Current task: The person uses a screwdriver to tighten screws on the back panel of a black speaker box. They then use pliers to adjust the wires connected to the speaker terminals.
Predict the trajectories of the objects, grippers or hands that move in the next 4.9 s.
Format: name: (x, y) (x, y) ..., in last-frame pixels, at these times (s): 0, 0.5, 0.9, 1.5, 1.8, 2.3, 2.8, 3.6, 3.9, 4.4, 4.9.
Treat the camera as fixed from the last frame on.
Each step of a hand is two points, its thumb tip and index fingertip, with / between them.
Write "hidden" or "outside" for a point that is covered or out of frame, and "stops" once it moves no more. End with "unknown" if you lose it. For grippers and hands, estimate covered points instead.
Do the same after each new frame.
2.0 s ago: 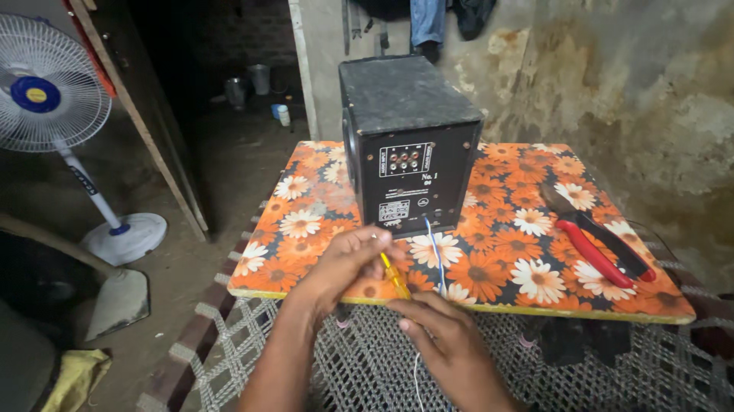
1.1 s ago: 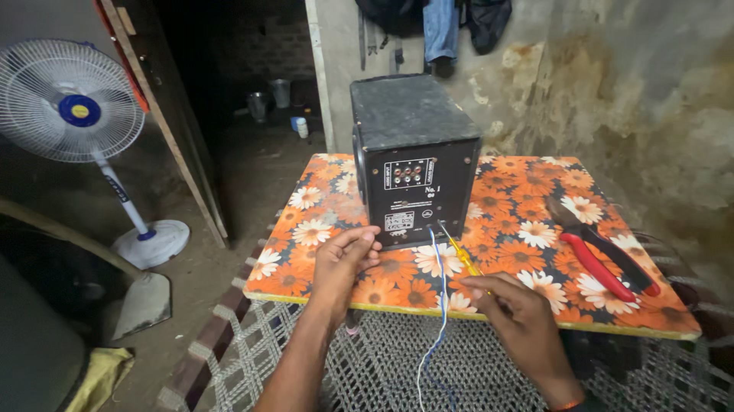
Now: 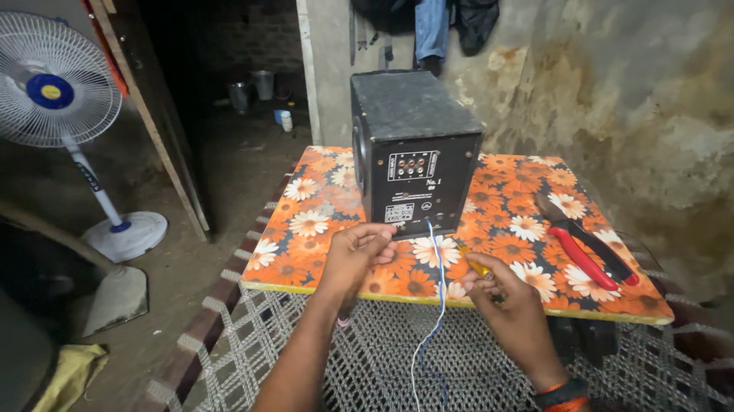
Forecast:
yellow screwdriver: (474, 263) (475, 263) (478, 264) (454, 263) (453, 257) (454, 259) (455, 259) (452, 260) (450, 260) (451, 257) (457, 261)
left hand: (387, 234)/(394, 229) (386, 234)/(391, 226) (385, 234)/(389, 226) (389, 241)/(387, 231) (368, 186)/(363, 178) (375, 171)/(375, 161) (379, 169)/(379, 158) (385, 161)/(380, 151) (379, 163)/(389, 124) (384, 163)/(394, 123) (388, 169)/(396, 124)
right hand: (467, 283)/(471, 256) (466, 285)/(470, 257) (470, 286)/(472, 257) (476, 289)/(462, 276) stops

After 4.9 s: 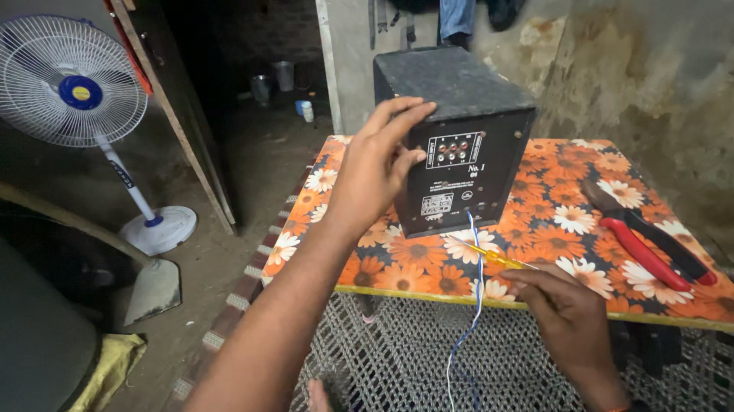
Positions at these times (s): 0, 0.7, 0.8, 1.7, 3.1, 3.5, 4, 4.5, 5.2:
yellow screwdriver: (498, 259) (497, 252) (497, 250) (454, 198) (450, 200) (449, 199) (449, 201) (448, 199) (443, 191)
left hand: (421, 157)/(432, 104) (425, 173)/(425, 103) (425, 178)/(424, 101) (436, 165)/(417, 107) (435, 164)/(418, 106) (435, 166)/(418, 105) (435, 165)/(418, 105) (434, 161)/(417, 106) (427, 157)/(415, 104)
right hand: (519, 287)/(507, 273) (524, 288)/(513, 271) (525, 284)/(513, 265) (467, 229)/(477, 193) (460, 235)/(470, 202) (460, 239)/(470, 205) (459, 240)/(472, 204) (457, 235)/(468, 199) (450, 219)/(455, 197)

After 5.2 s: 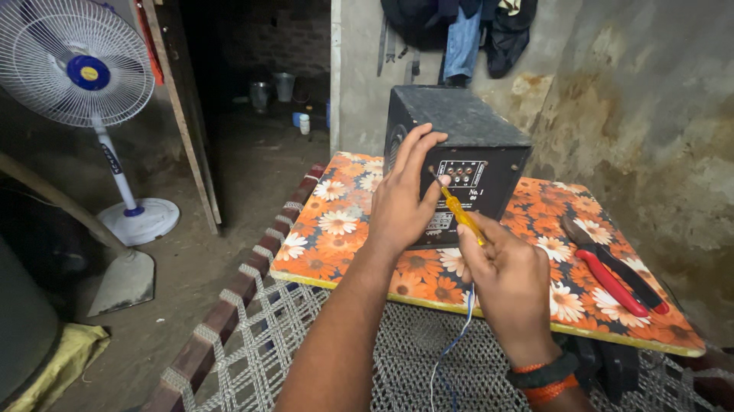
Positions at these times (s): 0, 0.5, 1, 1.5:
right hand: (461, 233)/(465, 216) (450, 248)/(474, 226) (446, 252)/(433, 229) (445, 251)/(465, 243)

